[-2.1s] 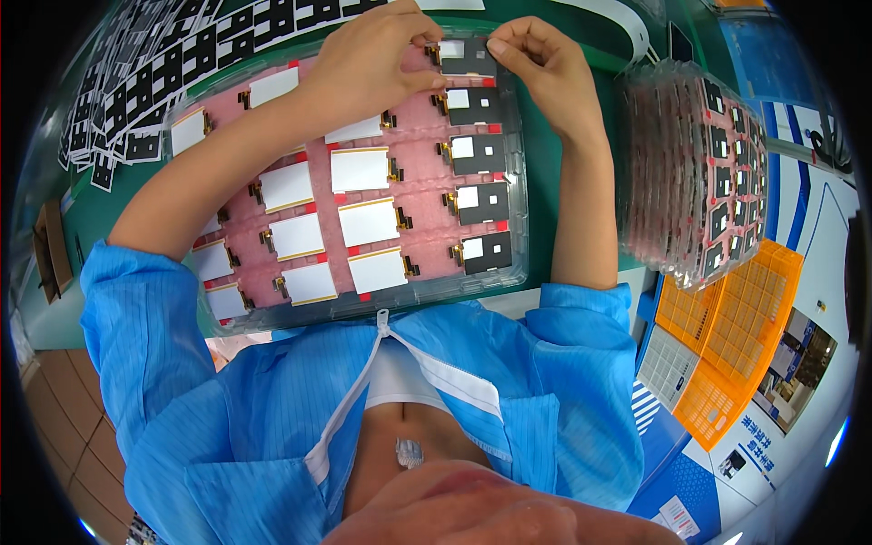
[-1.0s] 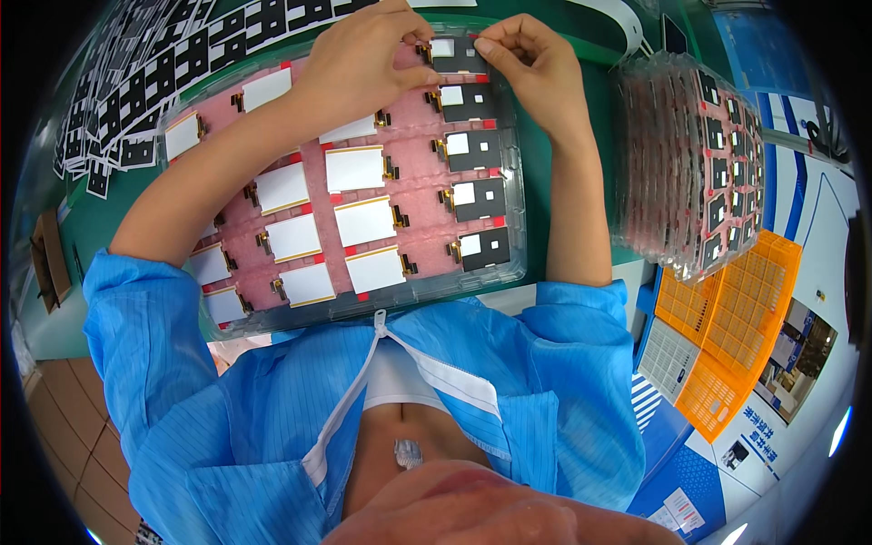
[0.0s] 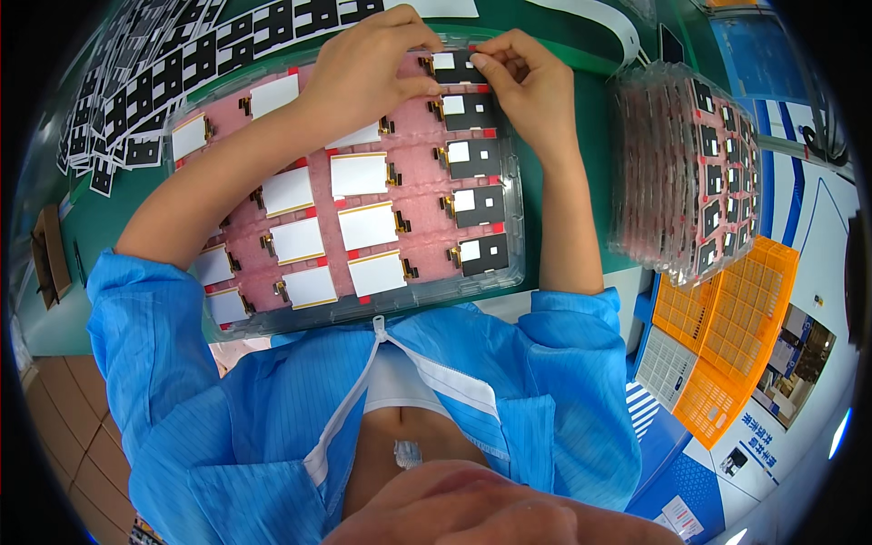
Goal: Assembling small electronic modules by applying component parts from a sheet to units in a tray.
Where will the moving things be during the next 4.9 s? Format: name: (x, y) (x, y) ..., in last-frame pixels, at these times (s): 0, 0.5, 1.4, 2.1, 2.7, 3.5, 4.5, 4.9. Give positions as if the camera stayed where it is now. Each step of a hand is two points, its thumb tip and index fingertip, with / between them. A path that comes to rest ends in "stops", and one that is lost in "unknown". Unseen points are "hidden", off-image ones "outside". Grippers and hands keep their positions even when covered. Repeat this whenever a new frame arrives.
black die-cut sticker: hidden (361, 9) (388, 6) (560, 124) (547, 181) (482, 245) (387, 264) (382, 253)
left hand: (424, 84)/(432, 47) (434, 87)/(430, 52) outside outside (386, 300)/(386, 277) (404, 285)/(398, 270) (368, 287)/(350, 243) (372, 294)/(349, 249)
right hand: (476, 59)/(483, 52) (485, 57)/(486, 52) (392, 20)/(395, 0) (561, 122)/(571, 82) (555, 186)/(574, 163) (510, 237)/(514, 227) (392, 256)/(393, 244) (386, 248)/(389, 237)

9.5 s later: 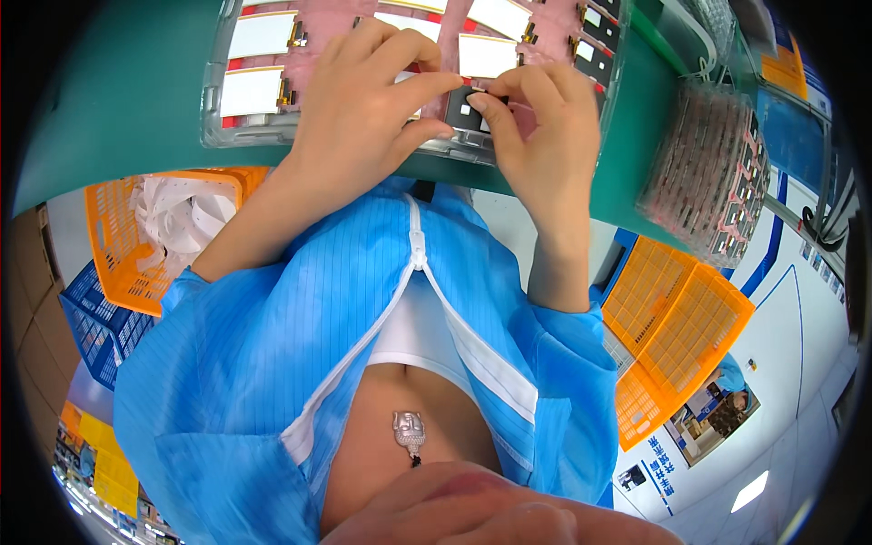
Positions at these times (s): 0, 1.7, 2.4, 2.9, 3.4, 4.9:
black die-cut sticker: hidden outside (560, 19) (546, 44) (506, 60) (485, 62)
left hand: (435, 129)/(456, 79) outside (443, 20)/outside (437, 63)/(466, 30) (439, 63)/(469, 26) unknown
right hand: (483, 94)/(501, 91) outside (592, 31)/outside (574, 48)/(587, 33) (534, 50)/(537, 37) (496, 40)/(497, 38)

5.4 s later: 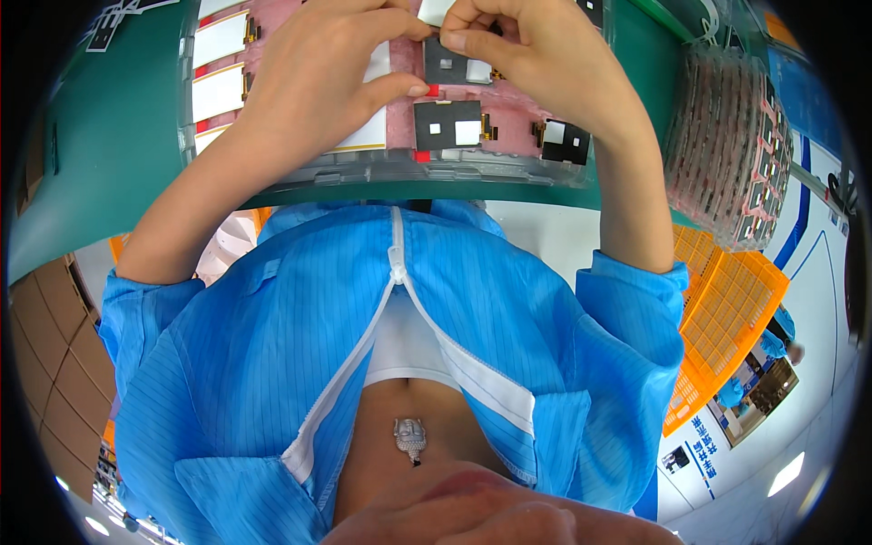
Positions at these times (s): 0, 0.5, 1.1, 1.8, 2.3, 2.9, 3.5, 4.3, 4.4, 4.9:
black die-cut sticker: hidden hidden hidden hidden outside outside outside outside outside (463, 11)
left hand: (408, 87)/(415, 38) (406, 85)/(413, 40) (425, 90)/(419, 44) outside outside outside outside (413, 23)/outside (416, 22)/outside (433, 36)/outside
right hand: (456, 39)/(457, 35) (453, 43)/(458, 38) (459, 50)/(468, 42) (466, 33)/(489, 28) outside outside outside outside outside outside

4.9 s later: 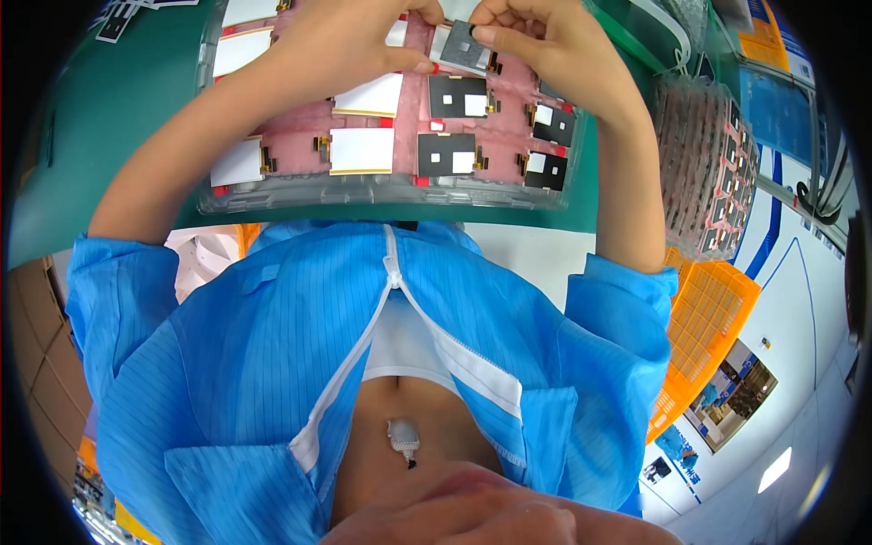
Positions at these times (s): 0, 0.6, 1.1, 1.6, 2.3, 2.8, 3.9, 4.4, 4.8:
white display module with flex cable: (395, 33) (395, 33) (395, 33) (395, 33) (395, 33) (395, 33) (395, 33) outside (380, 27)
left hand: (436, 69)/(445, 24) (438, 83)/(453, 24) (440, 83)/(454, 24) (439, 74)/(446, 28) (434, 82)/(446, 25) (446, 69)/(451, 23) outside (361, 23)/outside (348, 41)/(359, 15)

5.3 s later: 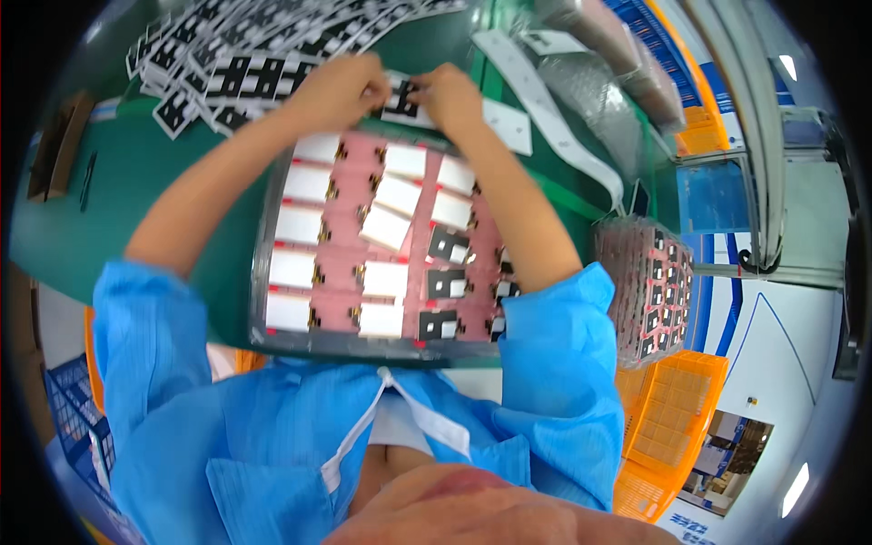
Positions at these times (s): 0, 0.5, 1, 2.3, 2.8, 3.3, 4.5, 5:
black die-cut sticker: (405, 98) (407, 107) (517, 154) (462, 207) stops
left hand: (376, 98)/(378, 96) (396, 105)/(407, 80) (403, 98)/(412, 75) (421, 215)/(430, 185) (444, 235)/(459, 198) (423, 209)/(429, 180) (446, 229)/(457, 195) (434, 213)/(448, 188)
right hand: (408, 100)/(413, 85) (422, 90)/(429, 81) (517, 157)/(522, 145) (459, 186)/(463, 183) (456, 191)/(461, 186) (452, 192)/(456, 188) (458, 195)/(463, 193) (458, 184)/(480, 175)

